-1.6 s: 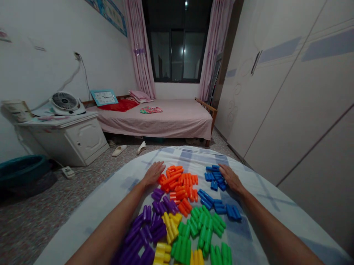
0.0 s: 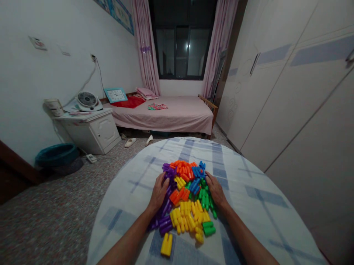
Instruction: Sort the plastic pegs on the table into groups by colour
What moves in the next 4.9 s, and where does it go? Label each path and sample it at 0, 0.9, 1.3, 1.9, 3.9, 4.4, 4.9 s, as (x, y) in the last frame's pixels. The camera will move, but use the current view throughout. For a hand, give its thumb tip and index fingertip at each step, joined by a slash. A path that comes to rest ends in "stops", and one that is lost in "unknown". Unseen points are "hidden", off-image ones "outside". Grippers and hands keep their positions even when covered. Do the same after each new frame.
pile of multicoloured plastic pegs: (185, 195) (186, 199) (187, 186) (188, 183) (189, 198) (191, 203) (191, 200)
left hand: (168, 178)/(168, 172) (169, 260)/(171, 208) (185, 200)/(185, 183) (167, 162)/(167, 159) (192, 157)/(195, 160) (168, 188)/(169, 178) (178, 177)/(181, 173)
right hand: (206, 177)/(203, 171) (200, 255)/(200, 210) (193, 202)/(192, 188) (208, 164)/(207, 161) (190, 162)/(186, 160) (217, 192)/(215, 181) (204, 181)/(201, 175)

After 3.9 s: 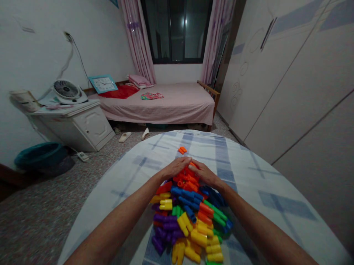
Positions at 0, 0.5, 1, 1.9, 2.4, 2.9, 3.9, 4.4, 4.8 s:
pile of multicoloured plastic pegs: (188, 212) (190, 220) (191, 216) (189, 212) (193, 230) (195, 224) (195, 226) (192, 228) (192, 228)
single orange peg: (182, 150) (182, 150) (182, 150) (181, 151) (172, 166) (172, 166) hidden hidden hidden
handful of orange pegs: hidden hidden hidden hidden hidden hidden (232, 233) (232, 252) (265, 249)
left hand: (191, 159)/(195, 163) (158, 205)/(161, 189) (172, 190)/(176, 182) (154, 177)/(161, 176) (158, 179)/(164, 177) (173, 185)/(178, 179) (175, 186)/(178, 182) (153, 205)/(162, 196) (148, 206)/(161, 200)
right hand: (188, 167)/(184, 162) (225, 208)/(221, 191) (208, 193)/(203, 183) (177, 155)/(178, 149) (182, 196)/(178, 192) (235, 229)/(231, 208) (245, 226)/(235, 212) (224, 251)/(221, 221) (262, 235)/(251, 217)

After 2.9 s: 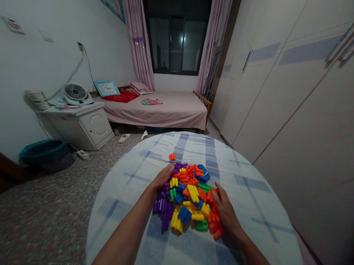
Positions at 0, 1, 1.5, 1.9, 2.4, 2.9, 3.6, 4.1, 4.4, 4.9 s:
handful of orange pegs: hidden (213, 198) (211, 203) (229, 197) (241, 198) stops
handful of orange pegs: hidden hidden hidden (215, 217) (215, 217) (217, 210) (248, 199) (259, 220) stops
orange peg: hidden (218, 234) (218, 234) (218, 234) (218, 234) (218, 234) (218, 234) (220, 238) (234, 209) (246, 213)
left hand: (173, 168)/(176, 165) (175, 166)/(177, 166) (160, 178)/(165, 176) (156, 178)/(164, 179) (158, 179)/(166, 180) stops
right hand: (214, 192)/(214, 183) (221, 191)/(216, 186) (207, 205)/(206, 190) (230, 193)/(226, 187) (217, 201)/(218, 188) (213, 200)/(210, 196) (239, 193)/(239, 186) (218, 240)/(212, 230) (229, 205)/(222, 199) (226, 197)/(222, 187)

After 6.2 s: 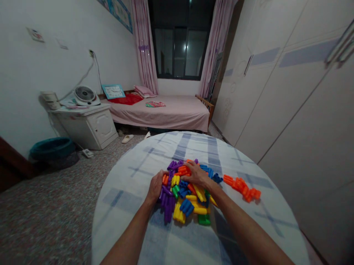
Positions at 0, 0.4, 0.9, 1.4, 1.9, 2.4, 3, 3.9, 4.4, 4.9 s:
handful of orange pegs: (188, 166) (196, 167) (240, 173) (250, 182) (250, 182) hidden hidden hidden hidden hidden
orange peg: hidden hidden (203, 177) (203, 177) (205, 175) (253, 180) hidden hidden hidden hidden
right hand: (183, 178)/(183, 166) (192, 167)/(191, 168) (235, 169)/(232, 166) (216, 174)/(214, 169) (204, 176)/(203, 171) (247, 175)/(250, 172) (222, 168)/(220, 162) (187, 172)/(187, 160) (188, 169)/(183, 160) (189, 167)/(184, 161)

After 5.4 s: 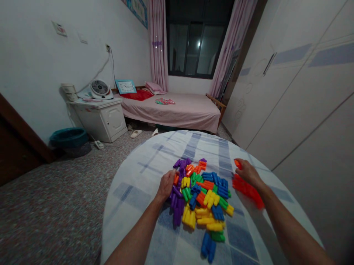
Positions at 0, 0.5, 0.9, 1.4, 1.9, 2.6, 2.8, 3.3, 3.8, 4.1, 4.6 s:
handful of orange pegs: (194, 169) (194, 169) (197, 168) (191, 172) (200, 167) (250, 180) (248, 179) (242, 179) stops
handful of yellow pegs: hidden hidden hidden hidden (191, 170) (191, 170) (191, 170) (191, 170) (187, 180) (184, 181) (212, 205)
left hand: (176, 170)/(180, 176) (176, 170)/(180, 175) (175, 170)/(181, 175) (176, 170)/(181, 174) (176, 170)/(181, 175) (175, 170)/(181, 175) (175, 170)/(181, 175) (175, 169)/(181, 175) (174, 169)/(181, 174) (174, 169)/(181, 174) (171, 171)/(175, 171)
right hand: (237, 169)/(233, 160) (204, 171)/(200, 161) (198, 172)/(196, 168) (193, 176)/(185, 167) (203, 169)/(199, 165) (245, 177)/(245, 172) (231, 175)/(228, 170) (191, 172)/(189, 166) (187, 183)/(183, 174) (184, 184)/(181, 175) (212, 209)/(203, 193)

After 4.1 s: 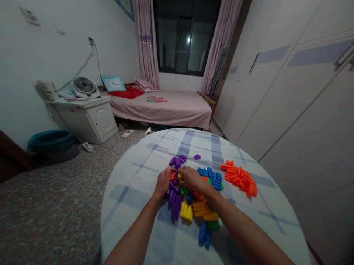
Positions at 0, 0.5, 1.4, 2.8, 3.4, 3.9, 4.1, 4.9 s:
handful of yellow pegs: (180, 177) (207, 198) (244, 209) (252, 212) stops
handful of purple pegs: (175, 204) (175, 204) (175, 204) (173, 206) (168, 209) (174, 168) (181, 160) (178, 165)
left hand: (170, 166)/(177, 171) (167, 169)/(171, 168) (166, 180)/(169, 180) (178, 217)/(178, 199) (173, 218)/(173, 200) (179, 174)/(176, 165) (186, 165)/(181, 153) (176, 197)/(177, 186)
right hand: (180, 180)/(177, 172) (208, 200)/(199, 187) (242, 208)/(239, 196) (220, 193)/(216, 186) stops

